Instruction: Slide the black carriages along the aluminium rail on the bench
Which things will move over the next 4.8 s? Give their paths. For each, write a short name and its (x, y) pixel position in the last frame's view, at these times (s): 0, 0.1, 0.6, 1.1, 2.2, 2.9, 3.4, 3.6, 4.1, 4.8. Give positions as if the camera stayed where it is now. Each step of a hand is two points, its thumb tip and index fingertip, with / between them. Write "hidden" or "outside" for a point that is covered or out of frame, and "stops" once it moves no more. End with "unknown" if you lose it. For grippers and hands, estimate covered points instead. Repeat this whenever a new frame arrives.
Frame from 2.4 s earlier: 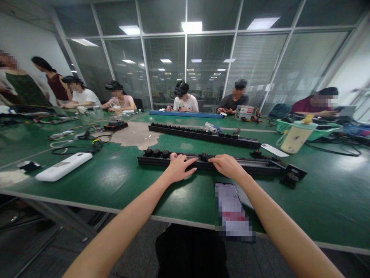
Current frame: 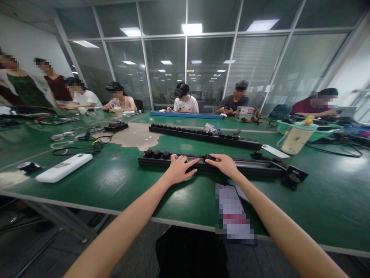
left hand: (196, 170)/(198, 160) (196, 170)/(198, 160) (196, 170)/(198, 160) (196, 170)/(198, 160) (196, 170)/(198, 160) (196, 170)/(198, 160) (196, 170)/(198, 160) (196, 169)/(198, 160) (196, 169)/(198, 160) (168, 151)/(167, 150)
right hand: (207, 159)/(209, 156) (207, 160)/(209, 157) (207, 159)/(209, 157) (207, 160)/(209, 157) (208, 160)/(209, 160) (209, 160)/(211, 163) (209, 160)/(213, 164) (210, 160)/(214, 165) (210, 161)/(211, 160) (210, 160)/(211, 158)

